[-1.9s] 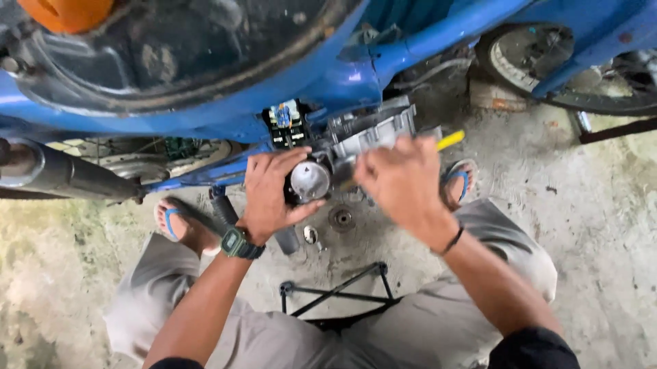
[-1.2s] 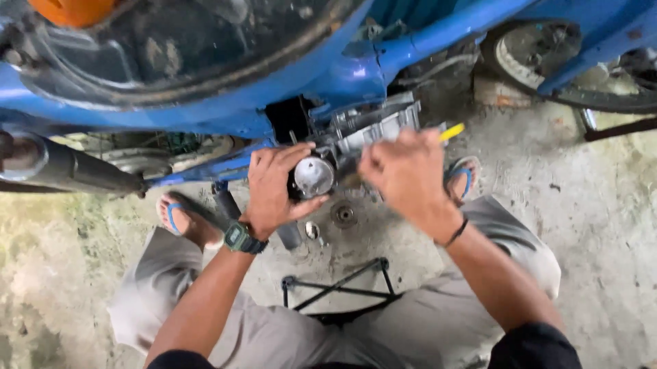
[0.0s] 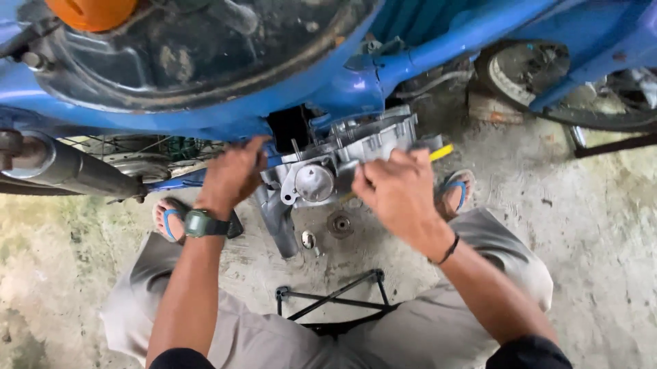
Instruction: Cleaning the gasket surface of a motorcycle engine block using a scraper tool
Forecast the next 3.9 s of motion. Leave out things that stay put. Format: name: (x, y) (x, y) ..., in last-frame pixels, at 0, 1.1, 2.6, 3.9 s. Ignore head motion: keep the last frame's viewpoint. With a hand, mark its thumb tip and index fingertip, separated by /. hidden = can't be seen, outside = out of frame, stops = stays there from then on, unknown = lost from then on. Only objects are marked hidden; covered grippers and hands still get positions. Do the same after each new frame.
yellow-handled scraper tool: (395, 173) (394, 174) (408, 162) (408, 162)
left hand: (267, 163)/(269, 144) (267, 177)/(277, 129) (257, 141)/(269, 136) (315, 206)/(293, 157)
right hand: (356, 170)/(374, 187) (356, 173)/(374, 190) (372, 158)/(386, 176) (371, 159)/(385, 177)

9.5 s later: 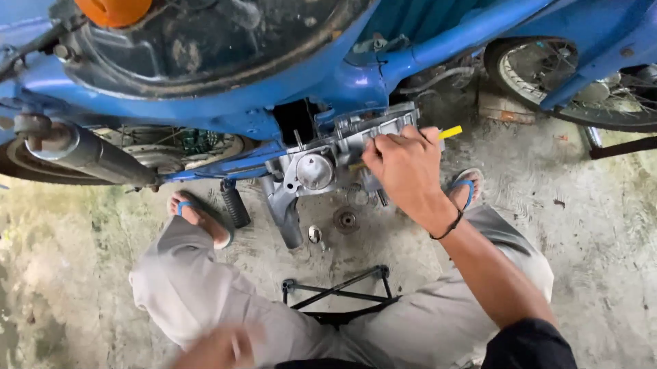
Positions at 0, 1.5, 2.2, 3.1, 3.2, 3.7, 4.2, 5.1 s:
yellow-handled scraper tool: (404, 149) (397, 169) (406, 151) (404, 159) (398, 164) (395, 169) (403, 160) (397, 166)

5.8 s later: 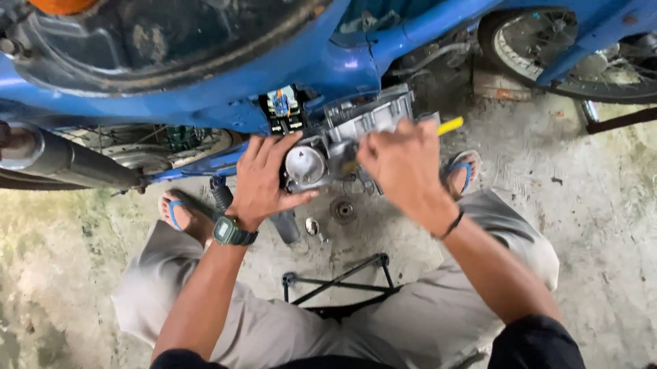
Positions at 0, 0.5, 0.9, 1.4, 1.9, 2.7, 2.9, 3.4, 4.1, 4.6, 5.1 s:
yellow-handled scraper tool: (402, 145) (403, 142) (389, 159) (394, 154) (391, 156) (395, 148) (393, 156) (401, 144) (405, 137) (399, 157) (388, 168)
right hand: (363, 140)/(377, 158) (361, 141)/(377, 157) (351, 152)/(367, 168) (358, 145)/(373, 164) (352, 149)/(367, 165) (359, 141)/(373, 158) (352, 151)/(369, 165) (360, 142)/(373, 158) (368, 133)/(391, 154) (366, 158)/(370, 150) (356, 167)/(362, 155)

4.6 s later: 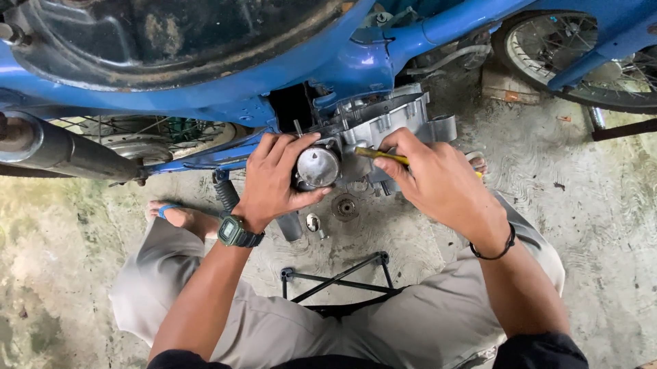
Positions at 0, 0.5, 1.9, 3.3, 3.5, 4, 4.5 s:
yellow-handled scraper tool: (418, 163) (406, 174) (410, 171) (413, 166) (411, 155) stops
right hand: (383, 162)/(388, 154) (371, 171)/(378, 158) (361, 177)/(374, 178) (368, 176)/(380, 177) (366, 170)/(380, 171) (371, 169)/(384, 168) (373, 173)/(388, 173)

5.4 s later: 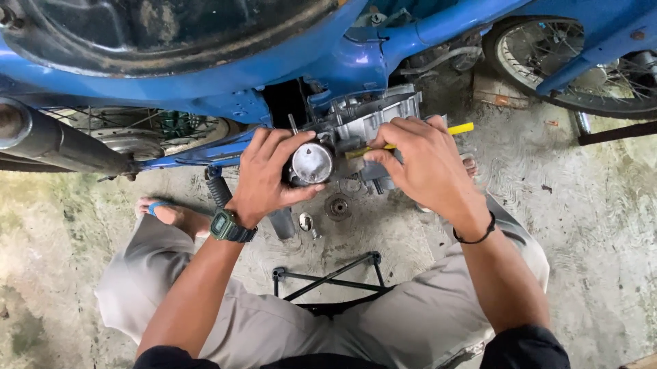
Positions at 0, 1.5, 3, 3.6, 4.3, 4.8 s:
yellow-handled scraper tool: (409, 140) (408, 142) (405, 157) (408, 146) (404, 140) (404, 142)
right hand: (366, 162)/(382, 161) (364, 161)/(379, 162) (355, 171)/(373, 171) (369, 164)/(385, 166) (368, 160)/(383, 160) (365, 156)/(380, 159)

